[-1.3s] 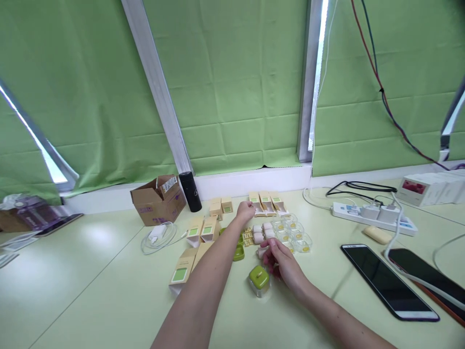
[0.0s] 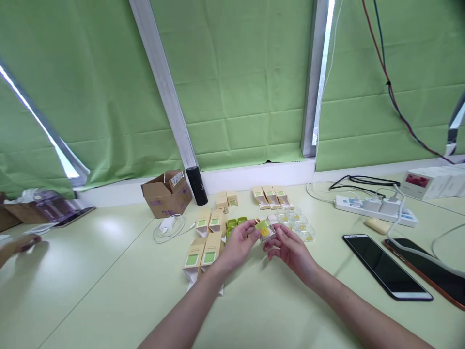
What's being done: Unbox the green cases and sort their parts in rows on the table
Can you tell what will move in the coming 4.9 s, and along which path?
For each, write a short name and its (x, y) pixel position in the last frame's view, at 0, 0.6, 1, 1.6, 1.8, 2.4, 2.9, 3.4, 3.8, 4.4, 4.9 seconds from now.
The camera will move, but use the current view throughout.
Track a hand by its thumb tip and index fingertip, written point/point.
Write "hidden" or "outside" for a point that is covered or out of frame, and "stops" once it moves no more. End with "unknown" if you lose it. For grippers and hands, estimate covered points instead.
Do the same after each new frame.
green case cap: (262, 228) (266, 226) (264, 235) (262, 240) (261, 240) (262, 242) (261, 241) (239, 225) stops
clear plastic case cover: (267, 234) (271, 231) (272, 235) (269, 237) (269, 238) (270, 241) (271, 241) (286, 230) (310, 243) stops
small yellow loop clip: hidden hidden (256, 232) (253, 241) (256, 243) (257, 243) (243, 233) (230, 224) hidden hidden hidden
left hand: (265, 230)/(265, 224) (255, 231)/(260, 224) (267, 242)/(260, 224) (258, 247)/(260, 230) (263, 250)/(262, 228) (259, 250)/(263, 232) (252, 242)/(258, 242) (235, 221)/(233, 226) (236, 221)/(234, 226) (237, 223)/(235, 226) (242, 226)/(239, 223)
right hand: (277, 229)/(270, 230) (280, 225)/(264, 234) (271, 243)/(270, 227) (271, 249)/(273, 221) (271, 250)/(268, 224) (269, 251)/(265, 233) (268, 250)/(264, 231) (288, 237)/(286, 221) (316, 249)/(310, 234) (322, 251)/(317, 244) (313, 247)/(314, 229)

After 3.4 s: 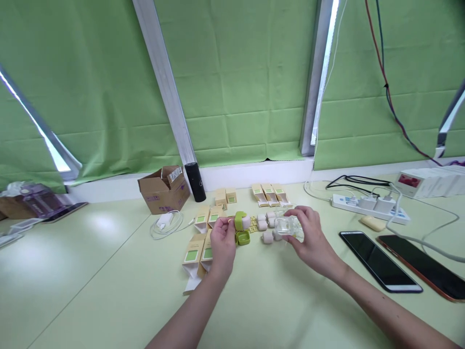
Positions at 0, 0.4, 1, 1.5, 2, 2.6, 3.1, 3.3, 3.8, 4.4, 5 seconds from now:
green case cap: (240, 221) (239, 220) (240, 221) (240, 221) (250, 227) (262, 226) (260, 226) (260, 228) stops
clear plastic case cover: (286, 226) (308, 239) (310, 242) stops
pale pink cylindrical insert: (246, 222) (245, 221) (246, 222) (244, 220) (250, 227) (255, 227) (254, 228) (254, 230) (257, 230) (261, 235) (257, 232)
small yellow loop clip: (231, 220) hidden hidden hidden hidden (270, 229) hidden hidden hidden hidden hidden
left hand: (236, 217)/(234, 222) (237, 217)/(235, 222) (238, 218)/(236, 222) (242, 222)/(239, 219) (253, 231)/(252, 223) (254, 234)/(249, 222) (254, 236)/(256, 223) (253, 236)/(257, 222) (255, 237)/(262, 222) (259, 241)/(266, 227) (254, 238)/(260, 225)
right hand: (288, 233)/(286, 218) (314, 246)/(308, 231) (320, 247)/(315, 241) (312, 243)/(313, 226) (249, 238)/(249, 217) (258, 234)/(258, 215) (261, 230)/(261, 220) (261, 229)/(258, 221) (261, 231)/(257, 221) (265, 236)/(255, 225) (264, 237)/(256, 222)

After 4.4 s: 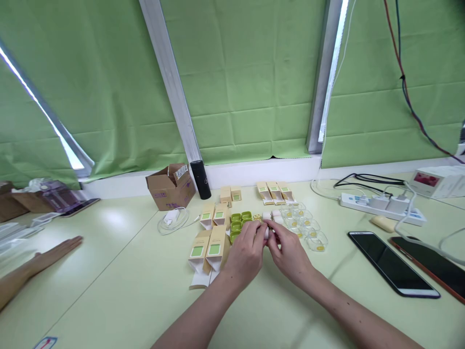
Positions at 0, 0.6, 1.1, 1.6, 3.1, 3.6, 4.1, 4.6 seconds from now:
green case cap: (267, 226) (268, 227) (267, 224) (277, 212) (294, 200) (294, 201) (293, 202) (289, 204)
pale pink cylindrical insert: (266, 233) (262, 229) (252, 221) (237, 211) hidden hidden (274, 233) (274, 233)
left hand: (263, 238)/(271, 225) (258, 236)/(265, 222) (253, 224)/(251, 215) (236, 213)/(237, 208) (288, 247)/(287, 233) (282, 245)/(286, 230) (271, 239)/(272, 228) (265, 232)/(267, 231)
right hand: (270, 234)/(260, 222) (269, 235)/(261, 219) (270, 229)/(267, 216) (282, 213)/(281, 206) (299, 201)/(296, 198) (298, 202)/(295, 198) (298, 202)/(296, 198) (293, 205)/(291, 201)

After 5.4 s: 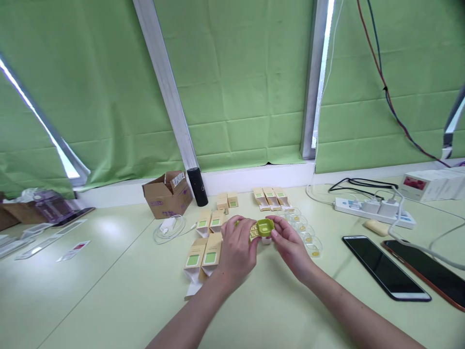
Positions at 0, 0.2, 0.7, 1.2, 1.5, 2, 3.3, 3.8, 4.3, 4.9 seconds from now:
green case cap: (265, 227) (260, 232) (256, 233) (258, 234) (261, 234) (265, 236) (262, 240) (266, 234) (261, 239) (260, 244)
small yellow loop clip: hidden hidden hidden (254, 233) (255, 231) (255, 237) (255, 243) hidden hidden hidden
left hand: (255, 236)/(258, 225) (251, 240)/(253, 228) (255, 239)/(249, 231) (251, 236)/(252, 248) (252, 237)/(247, 233) (256, 239)/(258, 233) (256, 243)/(257, 248) (259, 245)/(253, 224) (261, 249)/(259, 227) (261, 252)/(262, 235)
right hand: (272, 229)/(268, 220) (266, 236)/(263, 224) (257, 250)/(262, 225) (256, 243)/(260, 229) (259, 242)/(262, 227) (262, 244)/(264, 229) (261, 248)/(258, 231) (266, 243)/(264, 221) (269, 246)/(264, 235) (269, 246)/(259, 240)

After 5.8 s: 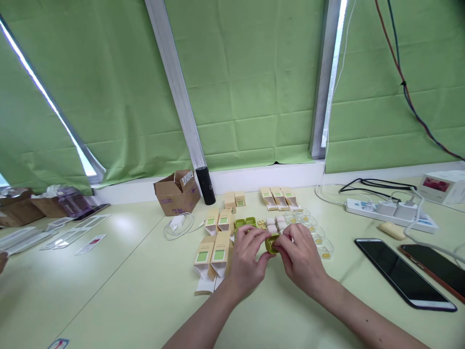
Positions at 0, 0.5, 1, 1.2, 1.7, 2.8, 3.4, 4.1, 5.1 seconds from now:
green case cap: (272, 244) (272, 242) (268, 237) (261, 231) (247, 222) (247, 222) (247, 221) (249, 222) (257, 252)
left hand: (269, 250)/(274, 235) (268, 249)/(271, 233) (266, 244)/(264, 229) (261, 239)/(257, 224) (249, 229)/(242, 215) (249, 228)/(241, 214) (242, 220)/(246, 225) (249, 224)/(248, 231) (253, 260)/(252, 268)
right hand: (283, 242)/(278, 249) (282, 242)/(276, 248) (282, 243)/(278, 251) (283, 242)/(279, 249) (271, 238)/(271, 244) (268, 242)/(267, 237) (273, 267)/(275, 269) (288, 239)/(287, 230) (287, 240)/(286, 230)

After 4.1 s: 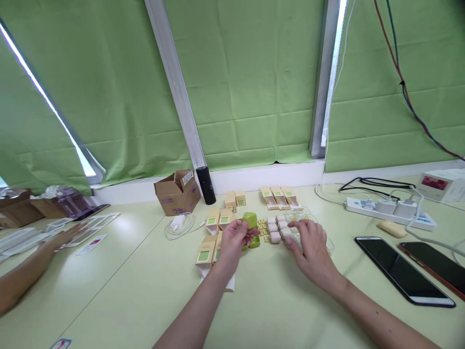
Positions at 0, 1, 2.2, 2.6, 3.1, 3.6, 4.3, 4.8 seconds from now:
green case cap: (250, 221) (258, 251) (257, 252) (257, 252) (257, 252) (257, 252) (257, 252) hidden
closed beige carton with green label: (240, 199) (240, 199) (240, 199) (240, 199) (240, 199) (249, 204) (276, 229) (279, 231)
left hand: (250, 223)/(249, 230) (254, 259)/(253, 267) (233, 210)/(236, 209) (237, 202)/(236, 191) (240, 205)/(240, 193) (249, 203)/(249, 197) (269, 215)/(268, 214) (269, 232)/(270, 218)
right hand: (289, 238)/(288, 229) (288, 238)/(287, 229) (278, 269)/(276, 272) (277, 269)/(276, 272) (276, 269)/(274, 271) (279, 265)/(277, 262) (289, 232)/(283, 223) (291, 234)/(285, 227)

